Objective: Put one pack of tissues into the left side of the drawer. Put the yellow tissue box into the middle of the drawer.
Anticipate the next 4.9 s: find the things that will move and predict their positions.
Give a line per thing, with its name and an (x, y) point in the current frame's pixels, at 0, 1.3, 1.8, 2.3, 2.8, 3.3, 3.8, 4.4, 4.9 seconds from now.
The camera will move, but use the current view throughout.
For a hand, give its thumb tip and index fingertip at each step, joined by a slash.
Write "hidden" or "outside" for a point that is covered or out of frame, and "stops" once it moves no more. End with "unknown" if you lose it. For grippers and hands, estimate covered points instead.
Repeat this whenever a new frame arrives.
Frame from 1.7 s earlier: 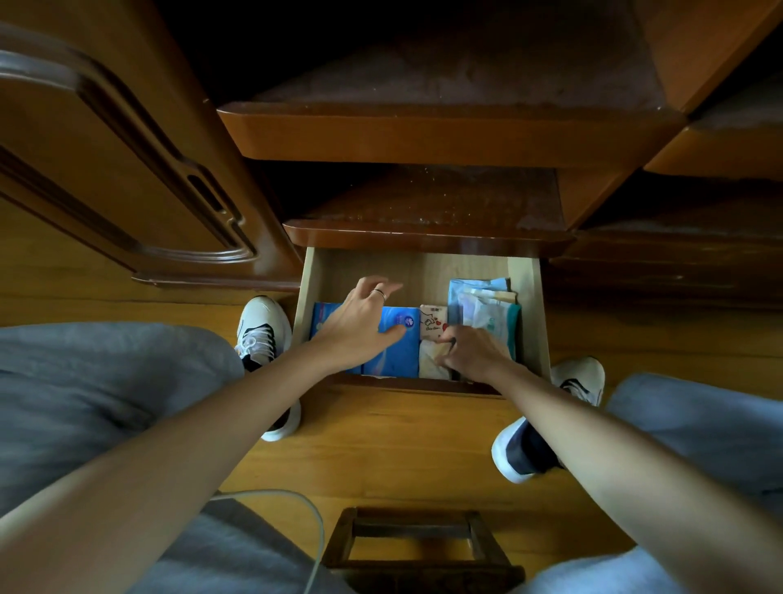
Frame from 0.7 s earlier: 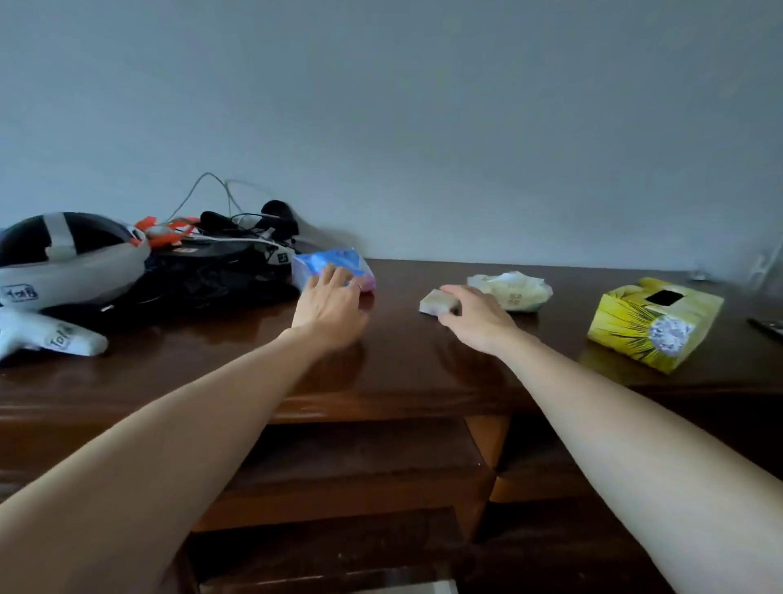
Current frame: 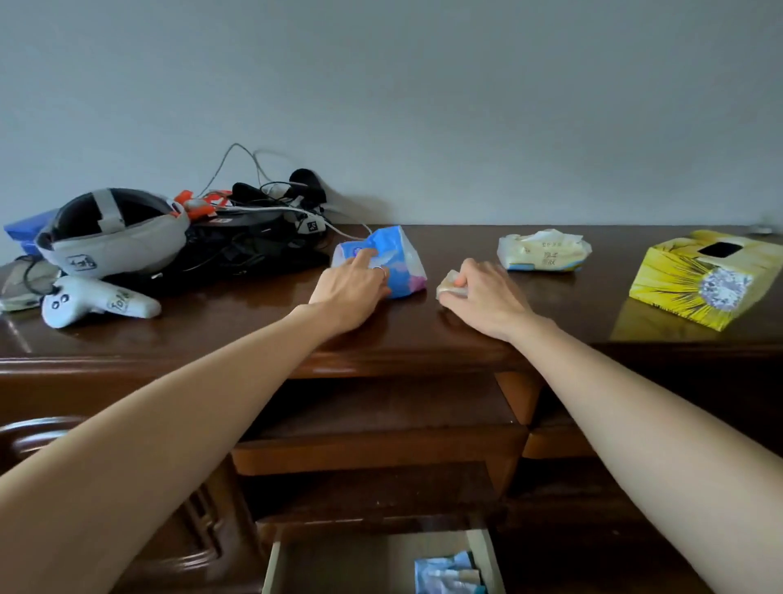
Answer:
small cream tissue pack: (453, 285) outside outside stops
blue and pink soft tissue pack: (383, 262) (323, 591) (335, 581) (393, 548) (431, 525) (446, 519) (423, 522) (266, 576) outside
yellow flower tissue box: (707, 278) (707, 278) (707, 278) (707, 278) (700, 275) (685, 271) (595, 270) outside outside
left hand: (387, 282)/(377, 280) (314, 588)/outside (325, 583)/(322, 590) (401, 534)/(398, 538) (446, 503)/(441, 505) (464, 495)/(464, 499) (440, 491)/(430, 513) (275, 509)/(281, 549) (256, 570)/outside
right hand: (444, 293)/(462, 288) outside outside/(403, 593) (524, 425)/(515, 422) (651, 289)/(710, 265) (636, 276)/(707, 269) (550, 381)/(625, 354) outside outside

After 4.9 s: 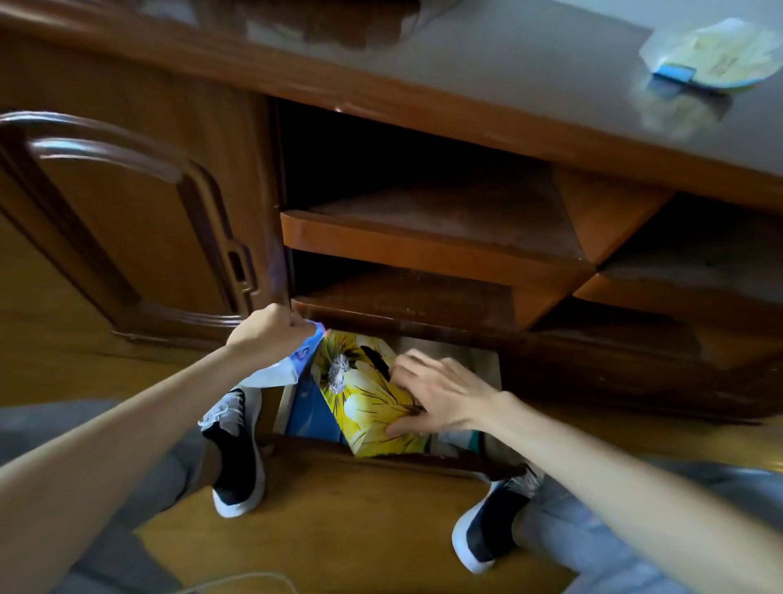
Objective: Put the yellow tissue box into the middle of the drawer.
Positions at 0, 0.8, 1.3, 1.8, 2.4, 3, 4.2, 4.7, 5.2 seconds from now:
blue and pink soft tissue pack: (289, 359) (280, 338) (290, 341) (294, 342) (292, 345) (300, 343) (383, 375) (416, 377) (337, 398)
yellow flower tissue box: (367, 394) (375, 374) (409, 382) (365, 361) (375, 352) (372, 354) (368, 344) stops
left hand: (303, 329)/(295, 344) (284, 307)/(277, 323) (296, 312)/(298, 330) (294, 308)/(285, 328) (288, 314)/(281, 331) (303, 318)/(299, 333) (375, 392)/(377, 395) (385, 390)/(392, 385) (312, 406)/(311, 368)
right hand: (384, 427)/(398, 378) (382, 390)/(393, 370) (407, 369)/(437, 380) (359, 364)/(386, 347) (384, 338)/(402, 340) (389, 343)/(403, 345) (405, 349)/(386, 366) (432, 381)/(433, 381) (362, 385)/(360, 355)

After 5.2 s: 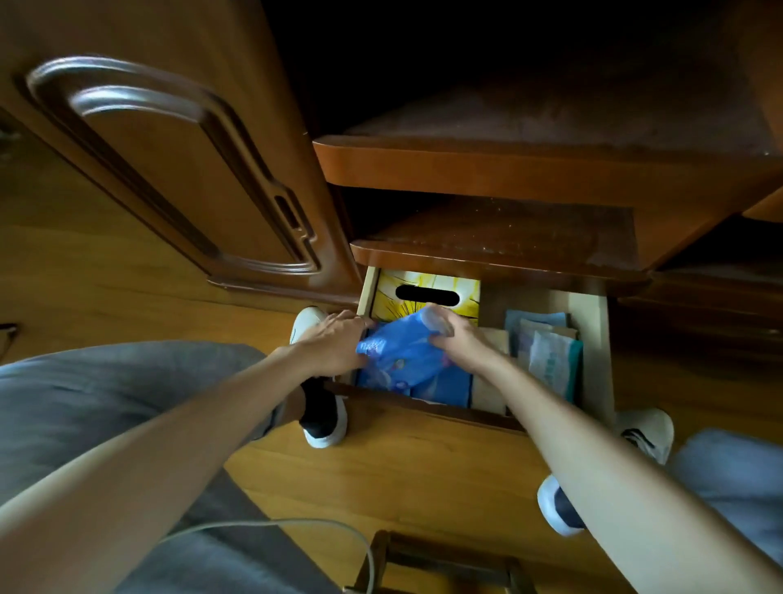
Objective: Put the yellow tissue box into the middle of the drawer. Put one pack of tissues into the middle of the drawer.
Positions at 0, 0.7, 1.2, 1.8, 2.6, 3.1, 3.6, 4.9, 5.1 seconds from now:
pale yellow soft tissue pack: hidden hidden hidden hidden outside outside outside (493, 358) (457, 358)
left hand: (374, 358)/(374, 318) (369, 341)/(368, 291) (391, 314)/(386, 284) outside outside outside outside (378, 329)/(366, 306) (380, 348)/(363, 322)
right hand: (430, 336)/(429, 303) (397, 338)/(412, 306) (429, 315)/(447, 288) unknown

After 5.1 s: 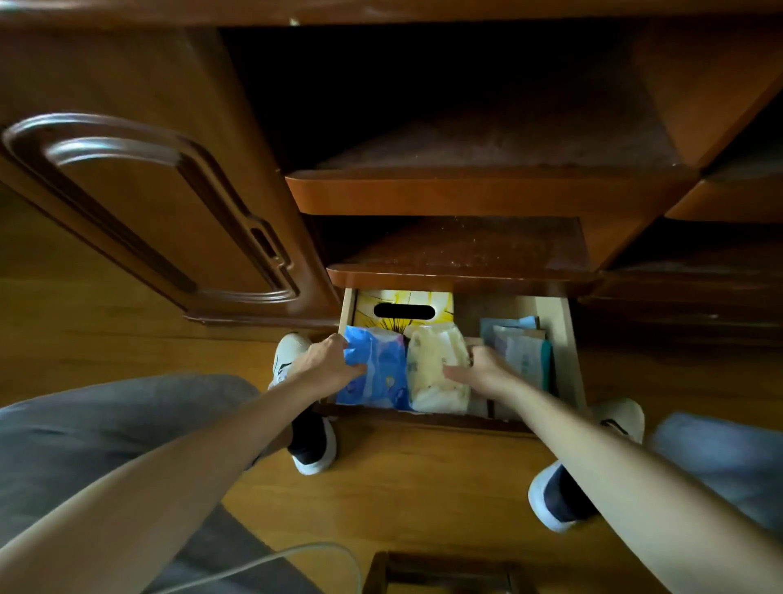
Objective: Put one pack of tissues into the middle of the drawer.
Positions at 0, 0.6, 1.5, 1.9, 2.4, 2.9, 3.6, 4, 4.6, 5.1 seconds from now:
blue and pink soft tissue pack: (372, 366) (377, 363) (430, 334) (446, 348) (459, 336) (468, 325) (502, 320) (497, 305) hidden hidden
pale yellow soft tissue pack: (437, 367) (428, 366) (506, 304) (515, 303) stops
left hand: (364, 365)/(345, 342) (371, 351)/(367, 358) (396, 323)/(402, 325) (412, 322)/(416, 330) (441, 336)/(431, 337) (462, 316)/(444, 323) (426, 335)/(422, 315) (423, 354)/(422, 323) (420, 353)/(422, 324) (452, 342)/(459, 313)
right hand: (440, 369)/(449, 367) (428, 370)/(438, 373) (497, 300)/(494, 307) (459, 343)/(458, 355) (469, 345)/(468, 347) (486, 340)/(485, 342) (503, 334)/(506, 337) (503, 303)/(505, 310) (517, 298)/(511, 306) (520, 291)/(513, 297)

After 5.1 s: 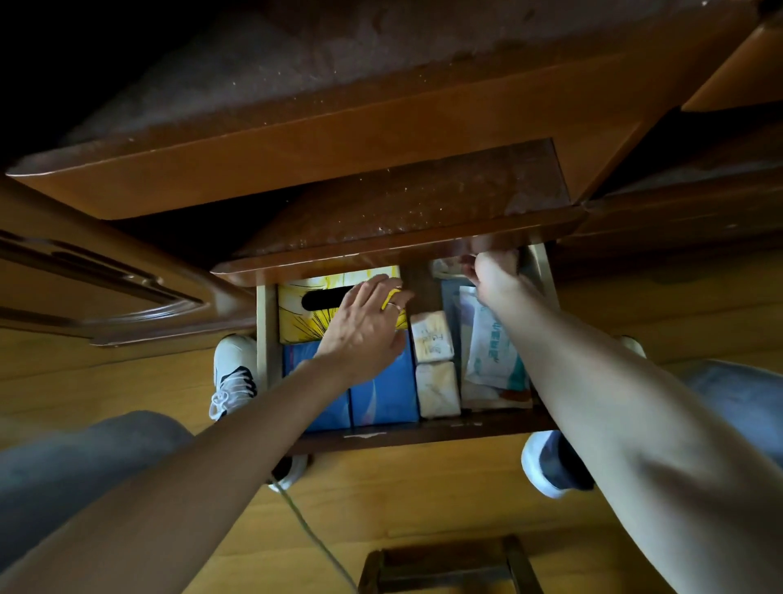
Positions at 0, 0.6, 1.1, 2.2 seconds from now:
wooden drawer: (410, 349) (410, 349) (410, 349) (398, 310)
left hand: (402, 330)/(405, 290) (338, 341)/(329, 301) (229, 409)/(232, 443) (274, 384)/(275, 391)
right hand: (484, 239)/(477, 248) (506, 262)/(488, 278) (543, 305)/(544, 309) (543, 353)/(533, 364)

